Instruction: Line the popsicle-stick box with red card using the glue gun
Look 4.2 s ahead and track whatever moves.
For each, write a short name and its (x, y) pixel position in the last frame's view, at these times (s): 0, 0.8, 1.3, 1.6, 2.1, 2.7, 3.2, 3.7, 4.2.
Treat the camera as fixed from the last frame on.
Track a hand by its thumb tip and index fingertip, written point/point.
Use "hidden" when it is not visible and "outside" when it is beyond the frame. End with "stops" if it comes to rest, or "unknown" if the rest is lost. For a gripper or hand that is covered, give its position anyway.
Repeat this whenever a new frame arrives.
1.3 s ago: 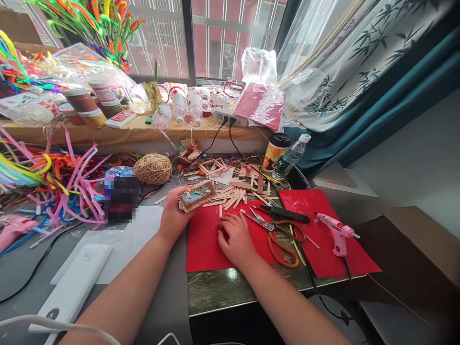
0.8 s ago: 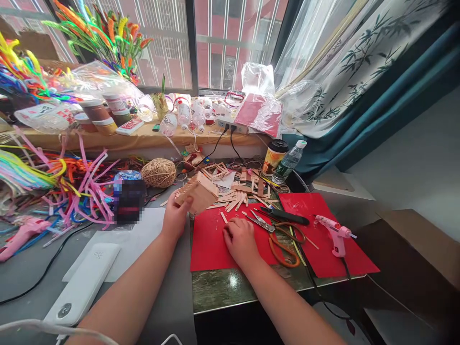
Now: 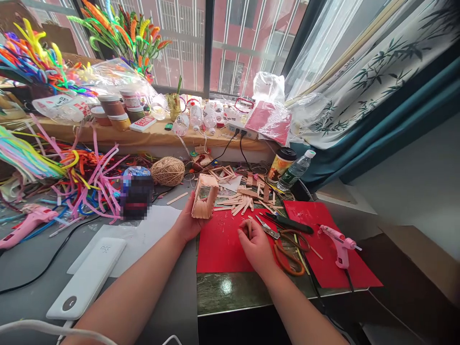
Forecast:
popsicle-stick box: (205, 196) (206, 194) (202, 191) (214, 202) (217, 207) (201, 192) (190, 191) (197, 194) (214, 212)
loose popsicle stick: (249, 228) (250, 205) (332, 219) (263, 186) (250, 198) (372, 199) (236, 189) (257, 188) (243, 208)
left hand: (195, 191)/(211, 195) (200, 193)/(205, 188) (193, 190)/(198, 186) (206, 198)/(209, 191) (211, 202)/(215, 196) (191, 190)/(198, 186) (180, 189)/(196, 191) (192, 192)/(205, 196) (205, 201)/(218, 201)
right hand: (241, 229)/(241, 231) (244, 208)/(237, 205) (320, 198)/(311, 192) (256, 194)/(249, 194) (241, 209)/(234, 203) (356, 182)/(343, 190) (232, 191)/(231, 188) (252, 192)/(255, 187) (237, 201)/(231, 196)

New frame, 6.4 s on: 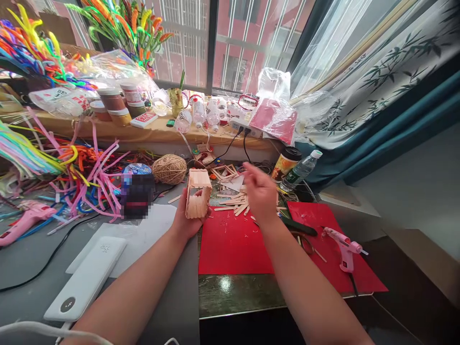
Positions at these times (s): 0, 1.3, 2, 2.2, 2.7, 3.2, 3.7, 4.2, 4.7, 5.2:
popsicle-stick box: (198, 194) (234, 211) (231, 214) (235, 224) (254, 253) (255, 252) (255, 254) (255, 253) (255, 252) (243, 237)
loose popsicle stick: hidden (250, 225) (243, 247) (243, 242) (242, 244) (245, 245) (248, 247) (251, 248) (252, 248) (247, 246)
left hand: (186, 189)/(202, 193) (228, 220)/(220, 202) (231, 227)/(225, 207) (231, 235)/(230, 211) (248, 267)/(247, 241) (242, 263)/(247, 248) (247, 270)/(246, 248) (244, 267)/(245, 248) (243, 264)/(246, 247) (238, 245)/(240, 224)
right hand: (246, 181)/(243, 174) (252, 217)/(244, 218) (241, 258)/(242, 243) (250, 252)/(245, 246) (264, 246)/(256, 241) (262, 246)/(254, 245) (272, 251)/(263, 256) (269, 257)/(264, 257) (267, 255)/(260, 250) (263, 256)/(259, 251)

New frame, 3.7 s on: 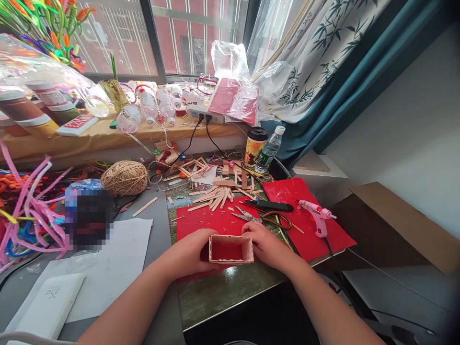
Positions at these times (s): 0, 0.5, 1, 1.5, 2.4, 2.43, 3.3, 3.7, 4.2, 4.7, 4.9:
popsicle-stick box: (231, 249) (230, 248) (231, 247) (215, 236) (228, 235) stops
loose popsicle stick: (225, 242) (228, 243) (229, 242) (224, 242) (216, 240) (216, 240) hidden hidden hidden hidden hidden
left hand: (222, 269)/(222, 245) (220, 266)/(220, 246) (219, 263)/(221, 244) (210, 245)/(209, 223) (220, 252)/(219, 229) (220, 252)/(219, 228) (218, 250)/(220, 223) (212, 245)/(218, 219) (206, 245)/(217, 222) stops
right hand: (249, 240)/(240, 248) (247, 247)/(241, 249) (245, 246)/(236, 243) (241, 247)/(237, 243) (229, 281)/(222, 261) (233, 278)/(226, 263) (242, 241)/(246, 215) (241, 241)/(245, 215) (240, 243)/(242, 218) stops

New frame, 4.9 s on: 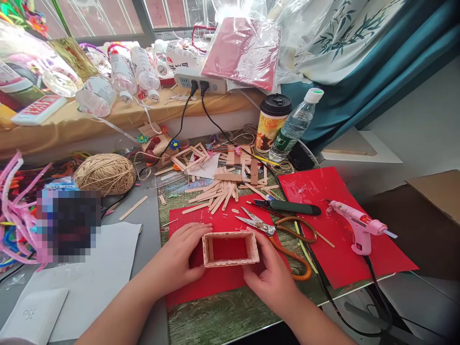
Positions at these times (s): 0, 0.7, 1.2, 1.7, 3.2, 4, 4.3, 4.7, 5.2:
popsicle-stick box: (231, 248) (230, 249) (236, 246) (241, 247) (242, 264) (225, 267) (222, 263) (227, 262) (223, 260)
loose popsicle stick: hidden hidden (205, 243) (206, 266) (204, 245) (199, 232) (196, 234) (202, 240) (186, 248)
left hand: (199, 261)/(214, 231) (206, 265)/(218, 241) (208, 276)/(210, 234) (197, 259)/(202, 253) (198, 263)/(211, 248) (191, 237)/(196, 233) (190, 233)/(193, 237) (195, 240)/(198, 243) (172, 252)/(184, 246)
right hand: (244, 264)/(247, 231) (245, 264)/(247, 230) (245, 265)/(253, 231) (246, 262)/(258, 233) (243, 275)/(262, 256) (246, 269)/(239, 263) (240, 267)/(234, 246) (260, 263)/(245, 240) (235, 278)/(253, 234)

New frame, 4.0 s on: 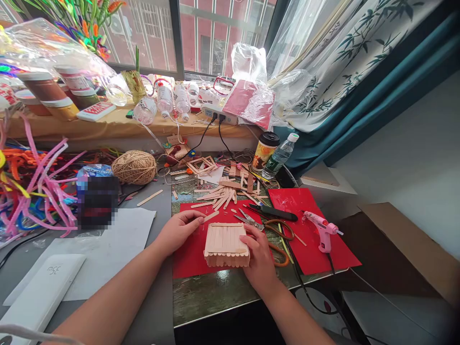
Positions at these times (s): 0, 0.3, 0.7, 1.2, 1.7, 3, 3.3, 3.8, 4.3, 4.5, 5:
popsicle-stick box: (227, 244) (225, 243) (229, 240) (226, 239) (220, 239) (222, 236) (221, 235) (220, 236) (221, 235) (222, 235) (228, 237)
loose popsicle stick: (210, 217) (207, 218) (212, 222) (205, 220) (218, 235) (220, 242) (218, 242) (219, 242) (220, 241) (222, 237) (212, 233)
left hand: (205, 218)/(205, 219) (204, 215)/(203, 222) (208, 219)/(208, 225) (197, 220)/(203, 219) (204, 241)/(214, 235) (205, 242)/(209, 240) (204, 242)/(207, 240) (203, 243)/(207, 242) (205, 241)/(207, 240) (206, 244)/(210, 240) (208, 254)/(212, 236)
right hand: (242, 249)/(239, 238) (237, 248)/(235, 230) (254, 240)/(244, 225) (234, 252)/(250, 221) (239, 248)/(242, 227) (236, 245)/(232, 243) (236, 245)/(231, 243) (236, 246)/(233, 244) (238, 243)/(233, 240) (238, 235)/(234, 232) (222, 222)/(217, 222)

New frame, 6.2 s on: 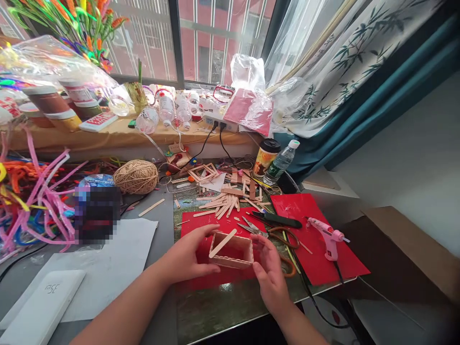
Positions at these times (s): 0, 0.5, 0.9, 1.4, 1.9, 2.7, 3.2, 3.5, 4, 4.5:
popsicle-stick box: (232, 251) (223, 236) (224, 233) (225, 235) (225, 233) (203, 209) (176, 191) (175, 193) (191, 201) (188, 198)
loose popsicle stick: (223, 243) (216, 232) (217, 231) (216, 232) (218, 230) (234, 232) (236, 229) (247, 243) stops
orange-handled scissors: (274, 241) (274, 241) (274, 241) (274, 241) (274, 241) (274, 241) (274, 241) (274, 241) (274, 241) (285, 237)
left hand: (216, 267)/(218, 228) (216, 248)/(214, 221) (211, 248)/(216, 227) (211, 252)/(213, 218) (212, 248)/(215, 223) (200, 228)/(190, 207) (176, 206)/(162, 191) (175, 204)/(160, 189) (189, 208)/(178, 194) (186, 209)/(166, 191)
right hand: (257, 260)/(258, 239) (234, 253)/(231, 238) (213, 253)/(205, 243) (218, 253)/(207, 244) (219, 251)/(204, 241) (241, 247)/(231, 248) (236, 248)/(230, 243) (257, 255)/(248, 247) (270, 267)/(275, 234) (282, 260)/(291, 238)

